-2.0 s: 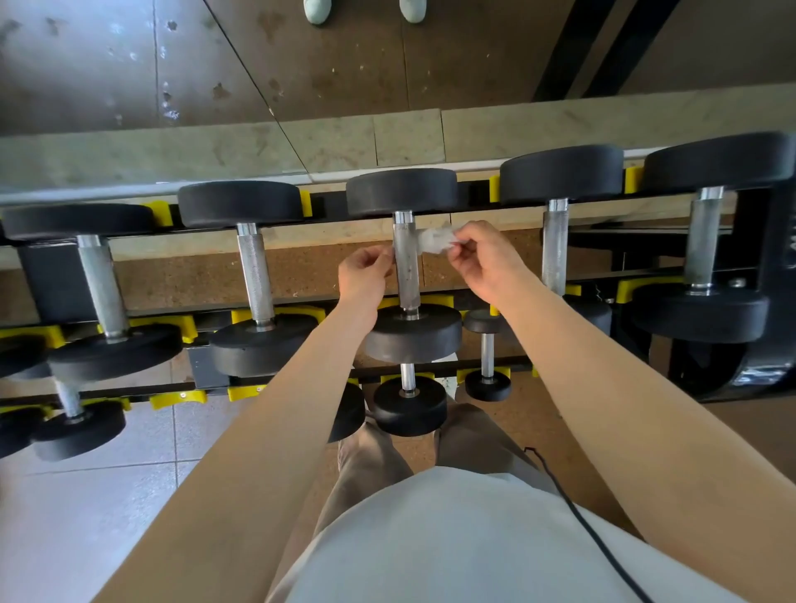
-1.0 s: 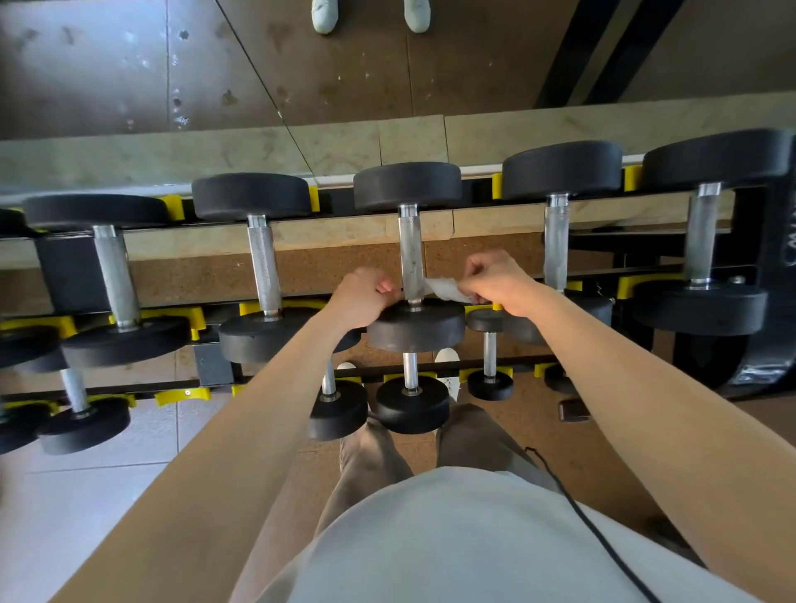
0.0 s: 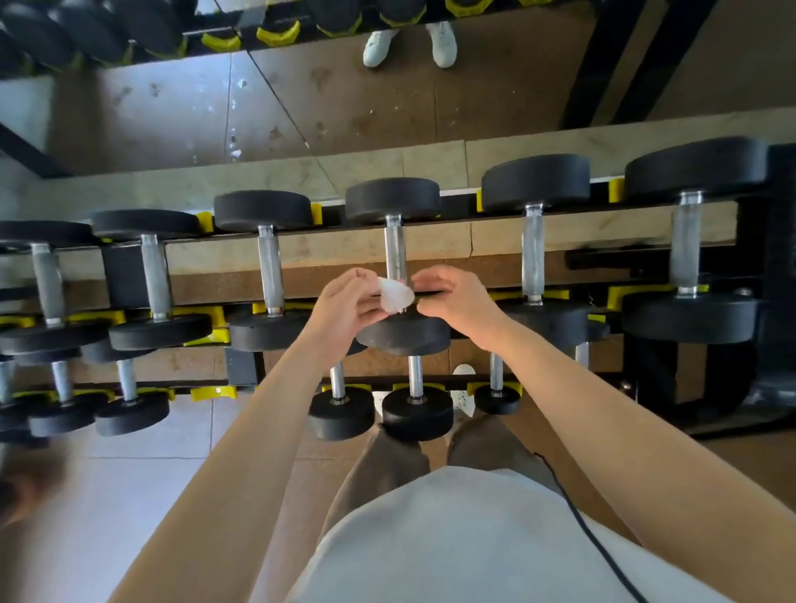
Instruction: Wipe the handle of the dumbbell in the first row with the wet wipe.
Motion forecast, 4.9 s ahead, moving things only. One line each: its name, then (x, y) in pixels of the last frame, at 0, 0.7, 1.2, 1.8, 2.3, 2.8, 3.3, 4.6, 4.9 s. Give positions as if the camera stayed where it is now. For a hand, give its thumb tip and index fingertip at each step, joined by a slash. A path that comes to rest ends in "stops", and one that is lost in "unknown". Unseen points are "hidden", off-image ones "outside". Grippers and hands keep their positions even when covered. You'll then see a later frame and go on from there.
white wet wipe: (394, 295) (560, 325) (536, 274) (527, 274) (543, 249) (564, 227) (546, 281) (537, 217) (534, 226)
left hand: (378, 283)/(383, 286) (562, 332)/(561, 305) (521, 279)/(521, 261) (523, 280)/(521, 274) (537, 263)/(538, 259) (513, 282)/(523, 263) (521, 269)/(530, 259) (511, 216)/(503, 212) (502, 231)/(495, 223)
right hand: (419, 309)/(412, 285) (568, 318)/(571, 304) (564, 281)/(560, 277) (541, 259)/(545, 247) (553, 251)/(559, 227) (576, 229)/(582, 218) (552, 283)/(549, 274) (566, 219)/(569, 218) (563, 227)/(565, 226)

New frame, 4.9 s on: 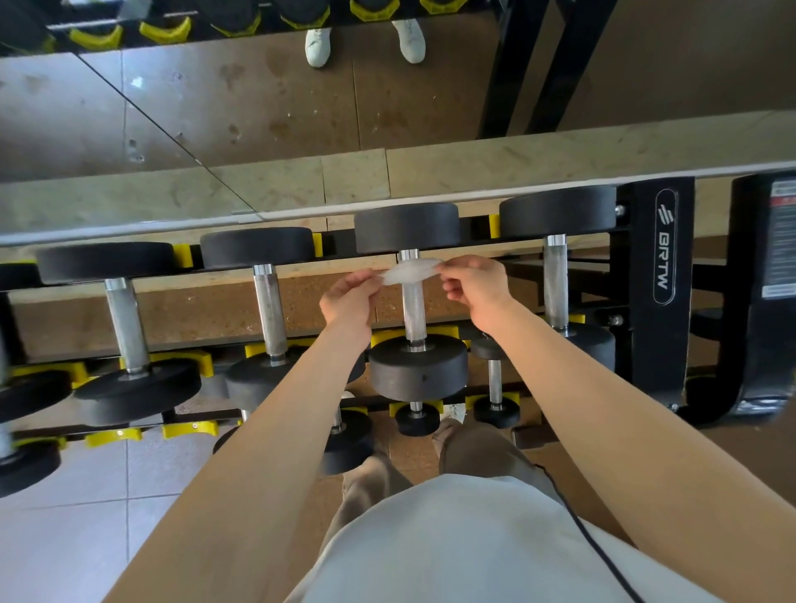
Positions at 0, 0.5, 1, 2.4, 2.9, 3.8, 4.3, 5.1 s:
white wet wipe: (409, 271) (423, 312) (425, 338) (392, 267) (388, 265) (407, 305) (397, 339) (477, 320)
left hand: (377, 277)/(369, 269) (390, 328)/(393, 306) (388, 343)/(399, 338) (379, 264)/(378, 269) (369, 264)/(365, 268) (382, 320)/(380, 316) (372, 345)/(371, 351) (456, 324)/(460, 317)
right hand: (439, 270)/(441, 269) (456, 302)/(457, 299) (454, 333)/(460, 328) (427, 258)/(423, 250) (421, 263)/(420, 253) (439, 294)/(440, 288) (436, 339)/(434, 337) (497, 317)/(496, 312)

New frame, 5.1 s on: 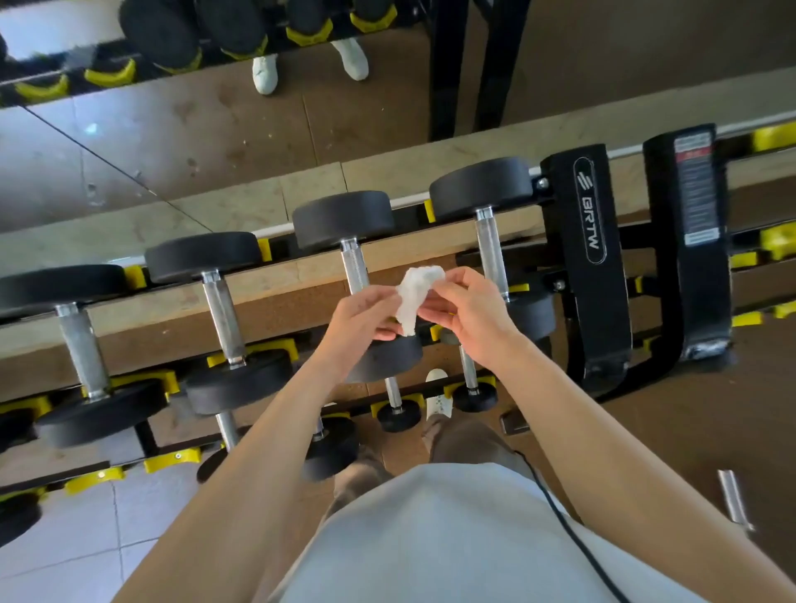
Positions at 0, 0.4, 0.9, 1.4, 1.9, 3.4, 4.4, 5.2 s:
white wet wipe: (417, 293) (464, 276) (481, 241) (510, 238) (499, 261) (539, 221) (486, 217) (483, 253)
left hand: (396, 299)/(402, 294) (456, 276)/(458, 271) (483, 246)/(478, 247) (503, 235)/(503, 230) (501, 260)/(503, 262) (465, 242)/(468, 235) (444, 226)/(426, 223) (435, 270)/(428, 265)
right hand: (433, 287)/(433, 283) (497, 289)/(495, 271) (507, 265)/(514, 255) (527, 271)/(524, 260) (489, 276)/(500, 258) (540, 232)/(538, 216) (529, 210)/(533, 206) (529, 256)/(523, 248)

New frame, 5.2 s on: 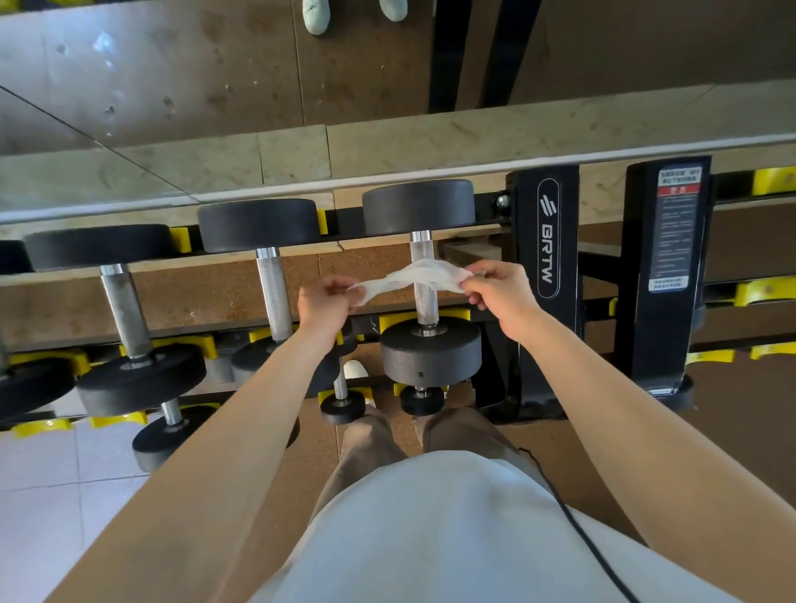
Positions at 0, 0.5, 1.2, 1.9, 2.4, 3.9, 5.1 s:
white wet wipe: (417, 276) (413, 292) (433, 320) (445, 297) (388, 265) (439, 257) (415, 335)
left hand: (363, 287)/(358, 280) (355, 291)/(358, 283) (380, 321)/(379, 315) (451, 288)/(449, 272) (370, 271)/(370, 256) (406, 267)/(404, 260) (406, 339)/(414, 330)
right hand: (465, 287)/(460, 276) (461, 294)/(454, 296) (492, 305)/(489, 310) (463, 292)/(451, 281) (470, 259)/(460, 251) (461, 254)/(459, 254) (445, 321)/(438, 318)

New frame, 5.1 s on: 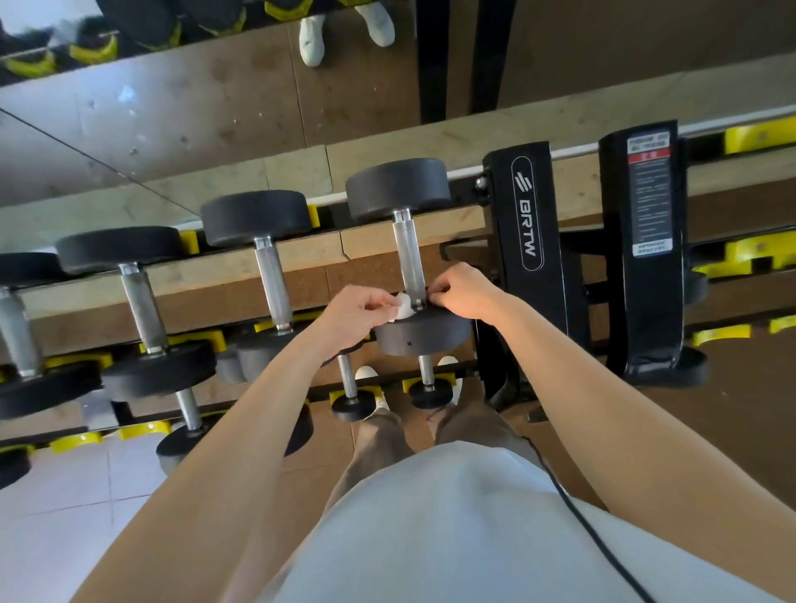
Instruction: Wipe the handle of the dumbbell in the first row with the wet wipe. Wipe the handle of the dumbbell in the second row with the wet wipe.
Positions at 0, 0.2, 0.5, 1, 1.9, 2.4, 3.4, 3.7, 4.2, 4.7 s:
white wet wipe: (403, 307) (407, 318) (381, 372) (380, 413) (429, 365) (424, 370) (403, 352) (413, 362) (420, 357) (423, 341)
left hand: (394, 311)/(402, 303) (384, 322)/(397, 322) (357, 374)/(364, 367) (372, 411)/(373, 410) (358, 384)/(347, 372) (349, 383)/(344, 369) (402, 354)/(396, 348) (417, 367)/(417, 366) (421, 362)/(420, 357) (419, 341)/(414, 345)
right hand: (433, 295)/(427, 295) (452, 291)/(441, 287) (423, 346)/(420, 348) (381, 421)/(385, 408) (432, 368)/(432, 364) (426, 375)/(428, 372) (422, 379)/(431, 351) (421, 379)/(432, 351) (421, 367)/(426, 356) (435, 340)/(433, 336)

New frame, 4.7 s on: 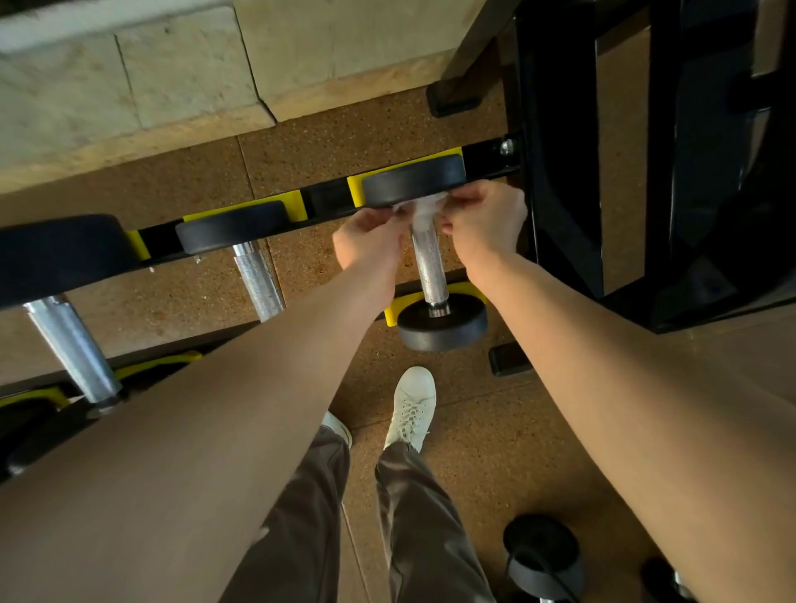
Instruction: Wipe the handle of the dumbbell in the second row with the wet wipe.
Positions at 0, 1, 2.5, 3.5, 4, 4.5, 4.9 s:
white wet wipe: (423, 206) (434, 249) (495, 212) (412, 207) (404, 251) (405, 313) (439, 316)
left hand: (413, 208)/(403, 217) (409, 267)/(400, 266) (397, 256)/(406, 242) (392, 215)/(382, 220) (380, 266)/(380, 266) (383, 321)/(391, 316) (406, 315)/(419, 308)
right hand: (448, 207)/(444, 195) (456, 258)/(457, 251) (506, 217)/(507, 210) (448, 210)/(450, 200) (453, 257)/(452, 255) (453, 295)/(452, 290) (436, 312)/(436, 323)

